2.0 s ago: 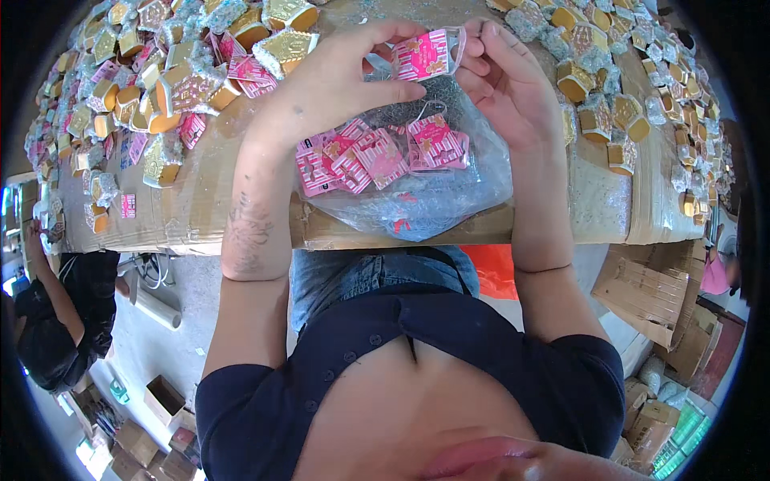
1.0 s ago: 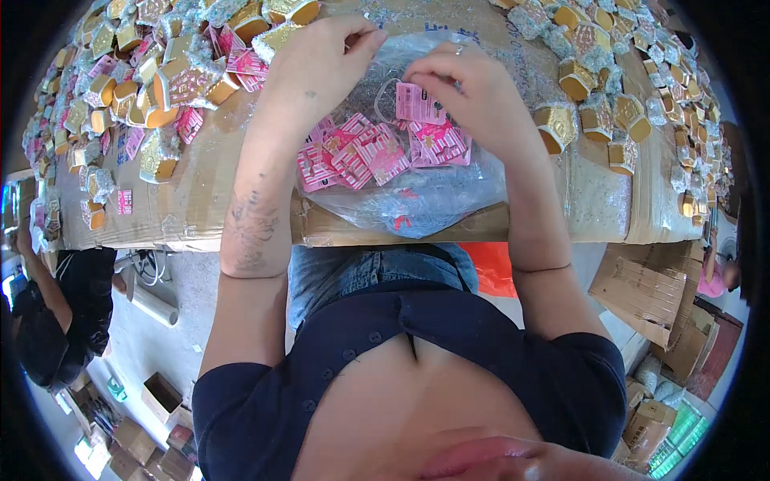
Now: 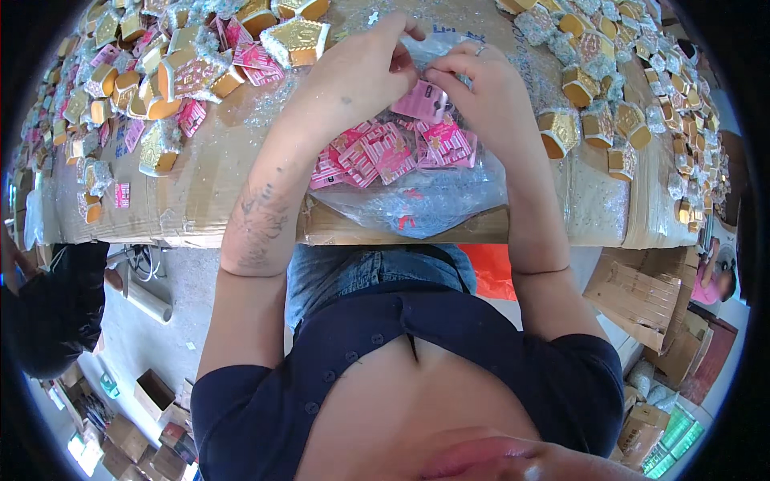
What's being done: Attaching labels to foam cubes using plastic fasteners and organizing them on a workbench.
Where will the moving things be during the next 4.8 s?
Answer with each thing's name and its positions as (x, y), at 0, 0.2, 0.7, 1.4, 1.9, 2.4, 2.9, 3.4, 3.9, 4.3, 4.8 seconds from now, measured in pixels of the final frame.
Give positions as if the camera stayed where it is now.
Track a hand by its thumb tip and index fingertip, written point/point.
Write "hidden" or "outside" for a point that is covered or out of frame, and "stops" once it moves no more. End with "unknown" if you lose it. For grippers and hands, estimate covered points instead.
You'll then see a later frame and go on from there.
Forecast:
pink paper tag with string: (421, 102) (425, 100) (439, 93) (430, 106) (432, 108) (435, 111) (437, 113) (409, 124) (418, 131) (410, 112) (419, 109)
left hand: (415, 70)/(418, 42) (421, 64)/(432, 21) (449, 45)/outside (453, 42)/(460, 5) (457, 43)/outside (447, 52)/(455, 45) (461, 43)/(483, 64) (463, 54)/(473, 84) (458, 43)/(486, 70) (458, 45)/(469, 54) (466, 65)/(468, 71)
right hand: (438, 76)/(437, 70) (448, 63)/(444, 56) (485, 44)/(473, 32) (473, 50)/(467, 35) (485, 43)/(486, 39) (484, 54)/(488, 50) (508, 63)/(498, 25) (478, 93)/(469, 32) (461, 80)/(465, 35) (475, 54)/(477, 31) (478, 52)/(480, 40)

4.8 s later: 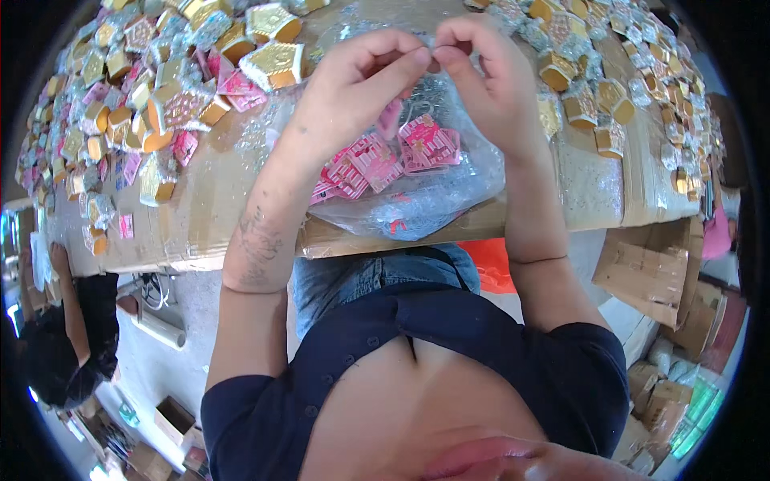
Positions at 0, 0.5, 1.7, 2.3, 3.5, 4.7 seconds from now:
glittery foam gingerbread house: (549, 114) (549, 114) (475, 67) (482, 71) (468, 65) (469, 77)
left hand: (430, 67)/(434, 73) (442, 91)/(442, 84) (402, 60)/(411, 51) (412, 72)/(421, 65) (390, 80)/(411, 46) (405, 92)/(409, 87)
right hand: (441, 53)/(442, 40) (492, 102)/(521, 73) (537, 69)/(464, 31) (544, 82)/(476, 42) (531, 63)/(462, 27) (525, 110)/(464, 60)

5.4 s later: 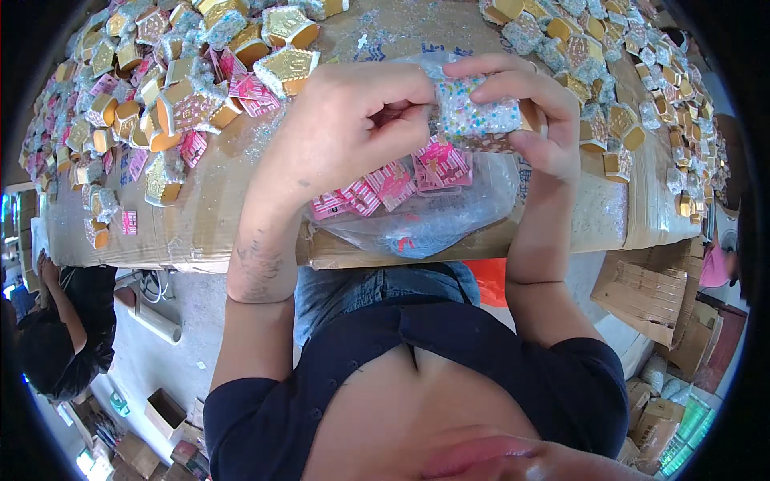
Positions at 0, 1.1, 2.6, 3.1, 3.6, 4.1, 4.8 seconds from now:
pink paper tag with string: hidden (347, 273) hidden (393, 296) (195, 105) hidden hidden
glittery foam gingerbread house: (484, 112) (489, 203) (472, 340) (467, 300) (149, 81) hidden hidden
left hand: (414, 112)/(414, 112) (418, 192)/(427, 198) (431, 357)/(433, 325) (421, 321)/(408, 242) (173, 130)/(122, 101) (237, 165)/(231, 157) (253, 174)/(245, 163)
right hand: (520, 145)/(479, 96) (517, 226)/(480, 197) (508, 331)/(451, 308) (493, 307)/(454, 237) (515, 281)/(514, 273) (483, 325)/(484, 320) (478, 328)/(477, 327)

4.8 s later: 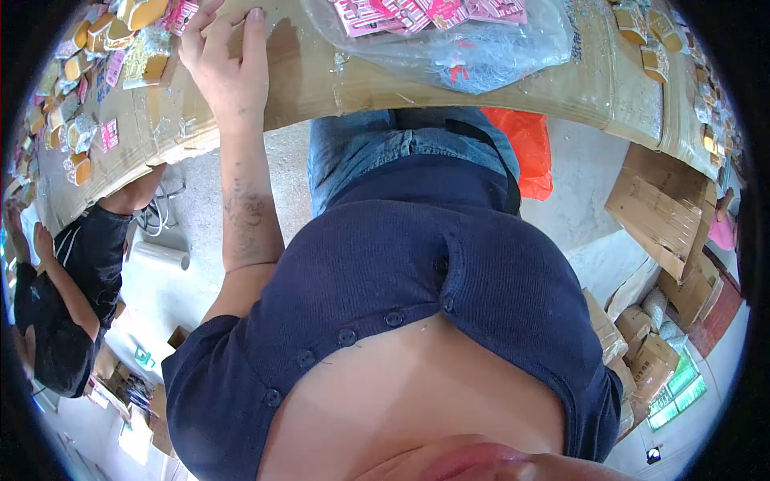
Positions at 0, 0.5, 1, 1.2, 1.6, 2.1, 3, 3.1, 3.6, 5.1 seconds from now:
left hand: (259, 15)/(249, 8) (256, 18)/(249, 10) (250, 19)/(248, 13) (251, 18)/(248, 14) (247, 23)/(246, 20) (387, 297)/(435, 287) (420, 11)/outside outside unknown
right hand: (505, 214)/(503, 213) (501, 214)/(498, 216) (497, 214)/(493, 217) (496, 214)/(491, 218) (490, 218)/(485, 222) (544, 173)/(537, 176) outside outside outside outside

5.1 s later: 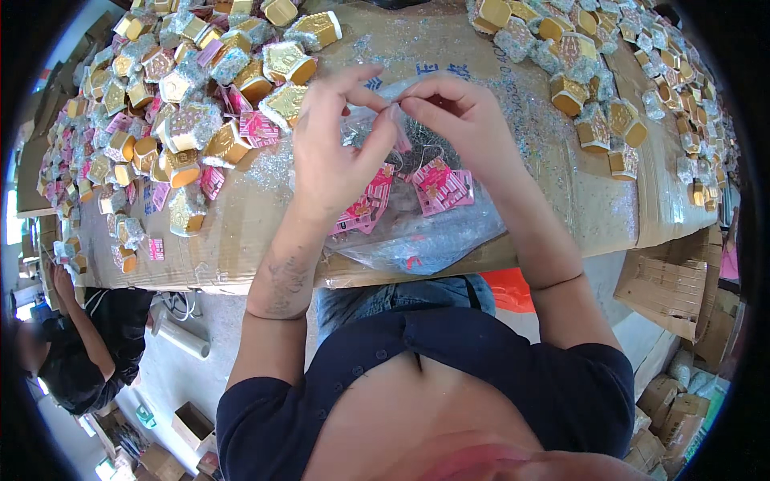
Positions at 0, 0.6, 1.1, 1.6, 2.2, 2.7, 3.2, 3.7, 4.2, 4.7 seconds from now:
pink paper tag with string: (399, 130) (406, 152) (406, 165) (398, 141) (396, 149) (363, 146) (354, 147) (353, 149) (362, 148) (380, 175)
glittery foam gingerbread house: hidden hidden hidden hidden (586, 47) (428, 65) (430, 67) (439, 68) (429, 69) (430, 71)
left hand: (391, 116)/(369, 69) (405, 131)/(409, 102) (405, 133)/(410, 116) (375, 110)/(380, 102) (399, 132)/(400, 122) (398, 125)/(395, 119) (389, 124)/(387, 121) (387, 125)/(386, 121) (391, 124)/(385, 116) (392, 121)/(392, 121)
right hand: (406, 109)/(397, 99) (412, 125)/(409, 134) (415, 132)/(416, 137) (474, 73)/(480, 58) (566, 49)/(599, 33) (460, 84)/(443, 37) (450, 99)/(453, 38) (438, 112)/(466, 26) (440, 92)/(444, 41) (442, 92)/(440, 41)

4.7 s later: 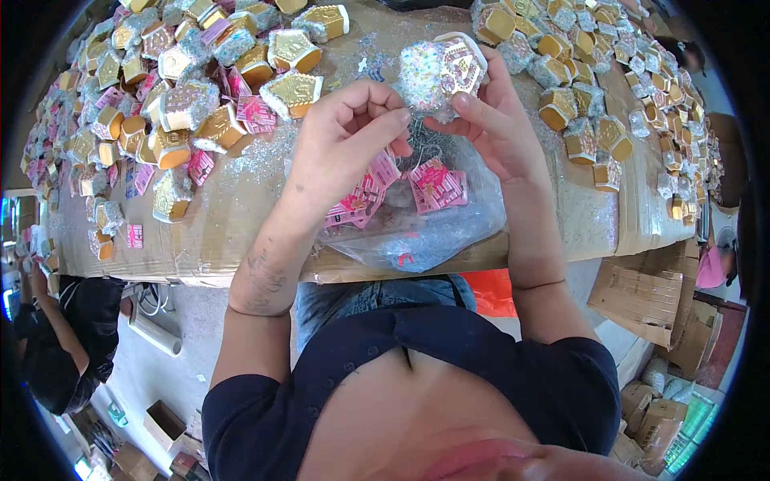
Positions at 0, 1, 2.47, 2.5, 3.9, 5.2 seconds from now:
pink paper tag with string: (384, 168) (383, 143) (334, 81) stops
glittery foam gingerbread house: (442, 72) (444, 77) (274, 73) stops
pink paper tag with string: hidden hidden (383, 146) (384, 138) (414, 160) (393, 170)
left hand: (404, 116)/(403, 115) (417, 125)/(395, 105) (385, 127)/(378, 122) (385, 122)/(379, 122) (419, 140)/(426, 113) (412, 122)/(410, 121)
right hand: (454, 94)/(453, 46) (448, 91)/(454, 53) (433, 104)/(429, 99) (434, 104)/(429, 98) (425, 120)/(413, 126) (547, 54)/(520, 48)

